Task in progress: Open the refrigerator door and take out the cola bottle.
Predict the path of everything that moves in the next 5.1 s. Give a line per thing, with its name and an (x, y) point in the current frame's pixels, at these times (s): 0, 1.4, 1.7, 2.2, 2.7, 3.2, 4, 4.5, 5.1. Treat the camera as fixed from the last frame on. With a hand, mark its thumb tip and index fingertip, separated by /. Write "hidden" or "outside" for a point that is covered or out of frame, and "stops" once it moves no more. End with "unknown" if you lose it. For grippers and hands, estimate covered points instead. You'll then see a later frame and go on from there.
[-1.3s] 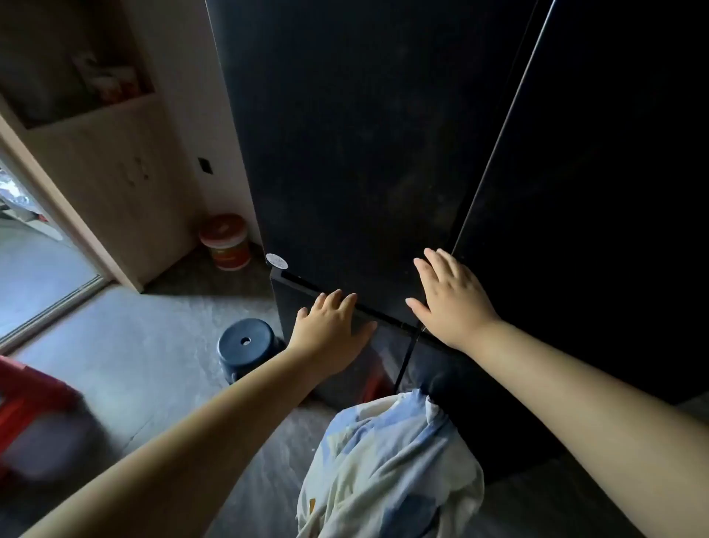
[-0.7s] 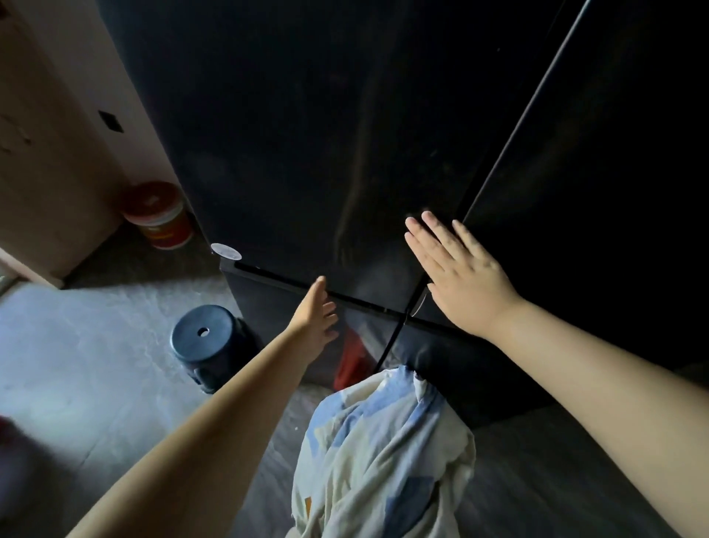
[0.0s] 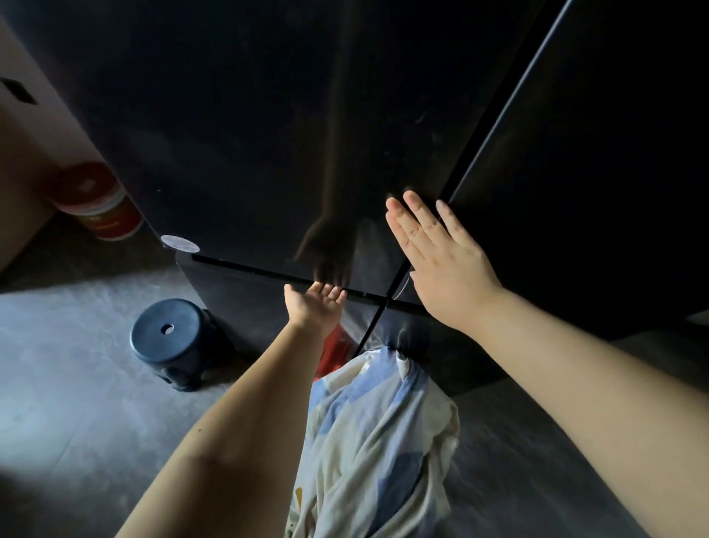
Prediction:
black refrigerator door: (282, 139) (227, 87) hidden hidden hidden hidden hidden hidden hidden
left hand: (293, 284)/(325, 286) (284, 301)/(304, 309) (385, 203)/(413, 166) (425, 215)/(478, 166) (301, 329)/(376, 277) outside outside outside outside
right hand: (412, 258)/(394, 204) (397, 298)/(433, 225) (400, 311)/(430, 225) (402, 309)/(431, 233) (349, 424)/(365, 339) (153, 521)/(188, 448) outside outside (52, 368)/outside

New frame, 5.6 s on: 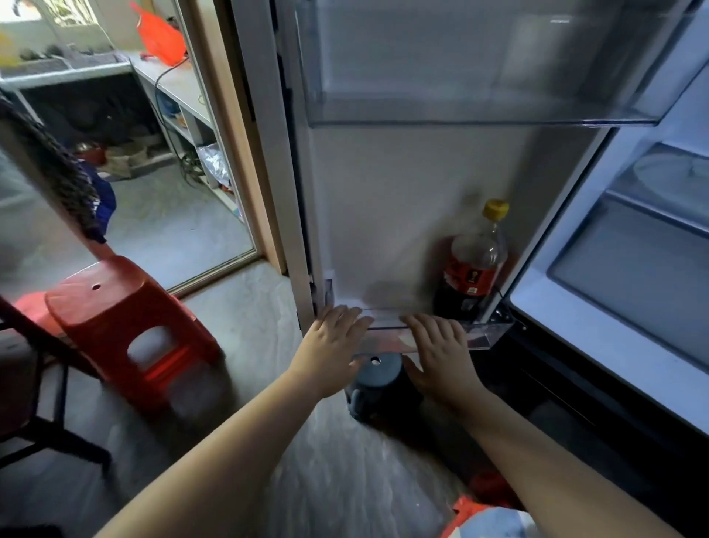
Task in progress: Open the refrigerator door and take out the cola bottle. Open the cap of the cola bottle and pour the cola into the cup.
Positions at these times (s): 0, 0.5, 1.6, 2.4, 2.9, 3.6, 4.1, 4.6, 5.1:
black refrigerator door: (432, 155) (437, 153) (431, 162) (368, 171) (368, 171) hidden hidden hidden hidden
cola bottle with red label: (471, 270) (470, 262) (469, 277) (330, 309) (67, 376) outside outside outside outside
yellow bottle cap: (495, 209) (497, 209) (520, 208) (300, 235) outside outside outside outside hidden
left hand: (359, 369)/(363, 324) (360, 364)/(366, 321) (359, 371)/(366, 325) (342, 382)/(288, 302) (134, 430)/(31, 401) outside outside outside outside
right hand: (401, 358)/(405, 323) (445, 262)/(501, 227) (443, 285)/(512, 222) (291, 348)/(327, 235) outside outside outside outside unknown

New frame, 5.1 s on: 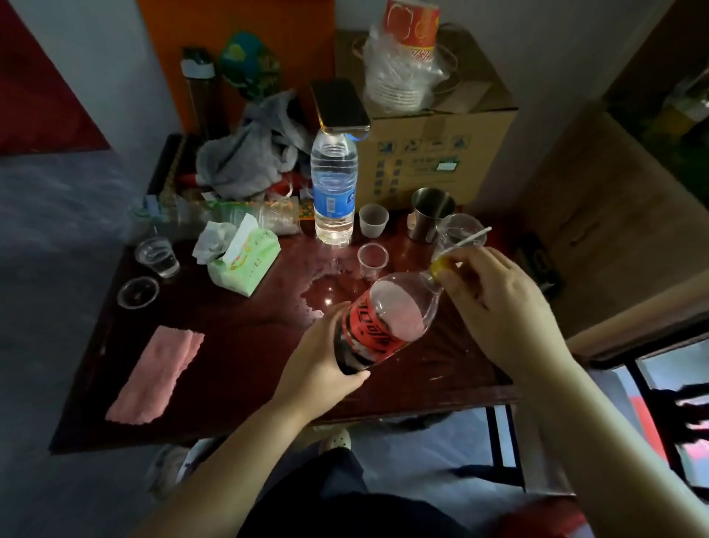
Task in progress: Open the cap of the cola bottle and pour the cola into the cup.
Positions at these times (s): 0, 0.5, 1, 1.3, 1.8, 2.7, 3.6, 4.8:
cola bottle with red label: (385, 319) (367, 286) (354, 272) (355, 270) (352, 263) (337, 273) (334, 271) (329, 267)
yellow bottle cap: (442, 271) (411, 229) hidden hidden hidden (382, 216) (383, 218) (420, 215)
left hand: (367, 369)/(363, 313) (349, 332)/(347, 274) (334, 319)/(329, 262) (324, 311)/(323, 258) (320, 306)/(318, 252) (315, 313)/(313, 257) (307, 312)/(306, 257) (298, 308)/(298, 262)
right hand: (440, 271)/(441, 257) (401, 231)/(410, 231) (386, 201)/(401, 215) (396, 205)/(407, 226) (397, 202)/(408, 224) (371, 209)/(380, 207) (379, 223)/(377, 192) (416, 225)/(411, 206)

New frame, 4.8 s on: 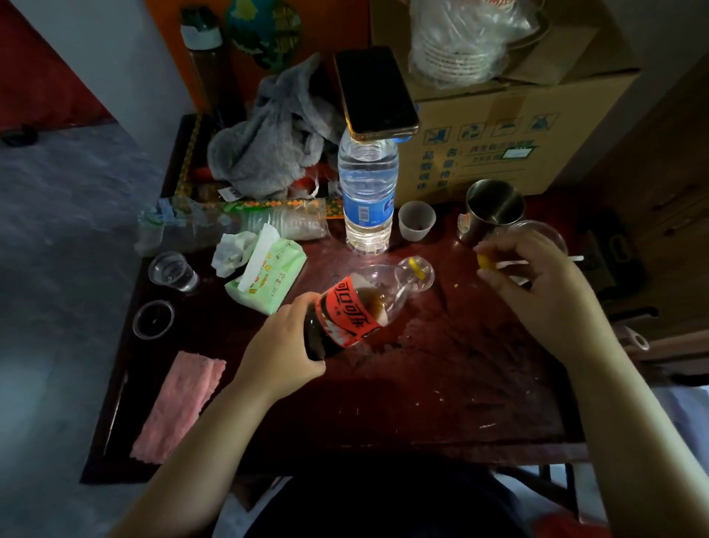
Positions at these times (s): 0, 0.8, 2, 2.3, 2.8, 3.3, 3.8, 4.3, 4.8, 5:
cola bottle with red label: (360, 305) (352, 295) (352, 295) (354, 296) (352, 299) (350, 303) (347, 306) stops
yellow bottle cap: (486, 261) (491, 289) (500, 302) (502, 304) (504, 306) (505, 308) (500, 310) (496, 318) stops
left hand: (323, 359)/(322, 299) (314, 344)/(314, 284) (311, 341)/(314, 280) (312, 343)/(314, 282) (312, 346)/(315, 286) (309, 351)/(312, 289) (308, 359)/(309, 294) (303, 357)/(310, 296) stops
right hand: (479, 272)/(474, 248) (484, 302)/(481, 280) (491, 314)/(491, 294) (496, 316)/(493, 297) (496, 317)/(494, 297) (495, 319)/(493, 299) (491, 324)/(489, 303) (487, 331)/(486, 310) stops

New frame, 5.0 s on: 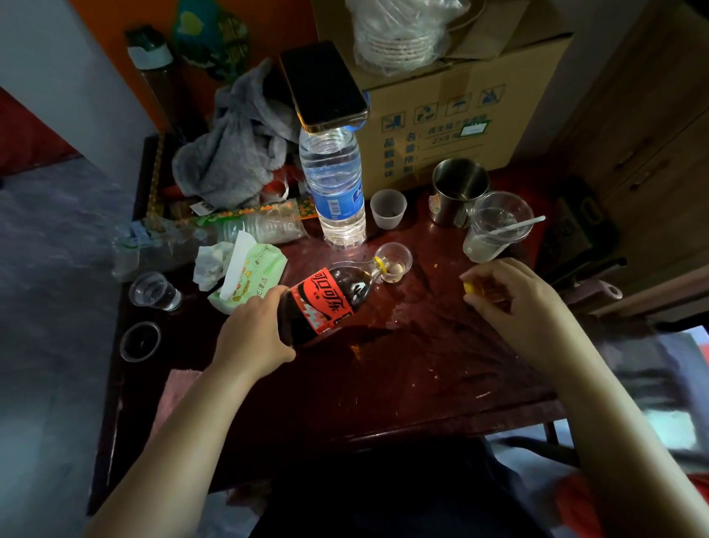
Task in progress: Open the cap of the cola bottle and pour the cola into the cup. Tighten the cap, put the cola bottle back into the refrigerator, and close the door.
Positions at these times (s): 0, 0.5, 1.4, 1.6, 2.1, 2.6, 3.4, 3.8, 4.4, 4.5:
cola bottle with red label: (328, 298) (327, 298) (328, 296) (329, 294) (334, 290) (350, 293) (399, 352) (472, 505) outside outside
yellow bottle cap: (471, 287) (474, 286) (473, 280) (473, 280) (471, 279) (457, 270) (510, 339) outside hidden hidden
left hand: (292, 351)/(291, 292) (292, 352)/(289, 289) (291, 349)/(289, 287) (293, 347)/(289, 286) (302, 344)/(294, 284) (324, 354)/(313, 290) (363, 416)/(363, 337) outside/(434, 465) outside outside
right hand: (464, 300)/(460, 280) (466, 298)/(461, 279) (467, 293)/(462, 274) (466, 292)/(461, 273) (465, 291)/(460, 272) (450, 284)/(446, 263) (504, 351)/(502, 317) outside unknown

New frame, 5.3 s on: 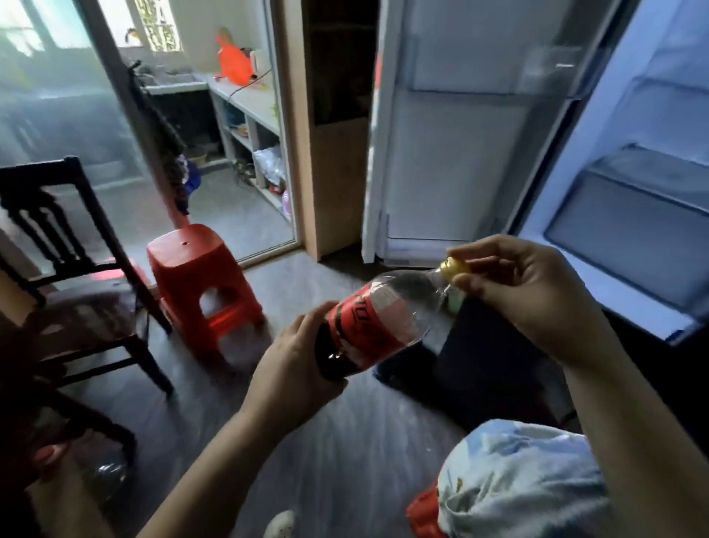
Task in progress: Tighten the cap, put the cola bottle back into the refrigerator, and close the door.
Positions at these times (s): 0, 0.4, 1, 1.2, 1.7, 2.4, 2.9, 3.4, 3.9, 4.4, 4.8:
black refrigerator door: (471, 116) (471, 116) (471, 116) (471, 116) (471, 116) (471, 116) (471, 116) (471, 116) (471, 116) (445, 56) (448, 62)
cola bottle with red label: (379, 321) (525, 246) (487, 169) (478, 165) (481, 162) (498, 155) (498, 160) (491, 165) (480, 169) (484, 203) (478, 203)
yellow bottle cap: (454, 271) (683, 188) (562, 103) (544, 107) (544, 105) hidden hidden hidden (518, 130) (503, 151) (495, 162)
left hand: (345, 381)/(339, 303) (476, 296)/(485, 220) (458, 206)/(466, 153) (450, 202)/(460, 152) (451, 198)/(463, 152) (466, 188)/(477, 148) (465, 188)/(477, 153) (461, 199)/(468, 155) (458, 233)/(450, 200) (408, 289)/(425, 246) (404, 288)/(422, 250)
right hand: (451, 284)/(444, 256) (673, 201)/(671, 174) (547, 80)/(578, 111) (539, 96)/(540, 98) (545, 80)/(562, 116) (557, 89)/(564, 100) (564, 84)/(564, 108) (533, 87)/(550, 109) (499, 131)/(522, 139) (493, 166)/(511, 171) (488, 160)/(505, 163)

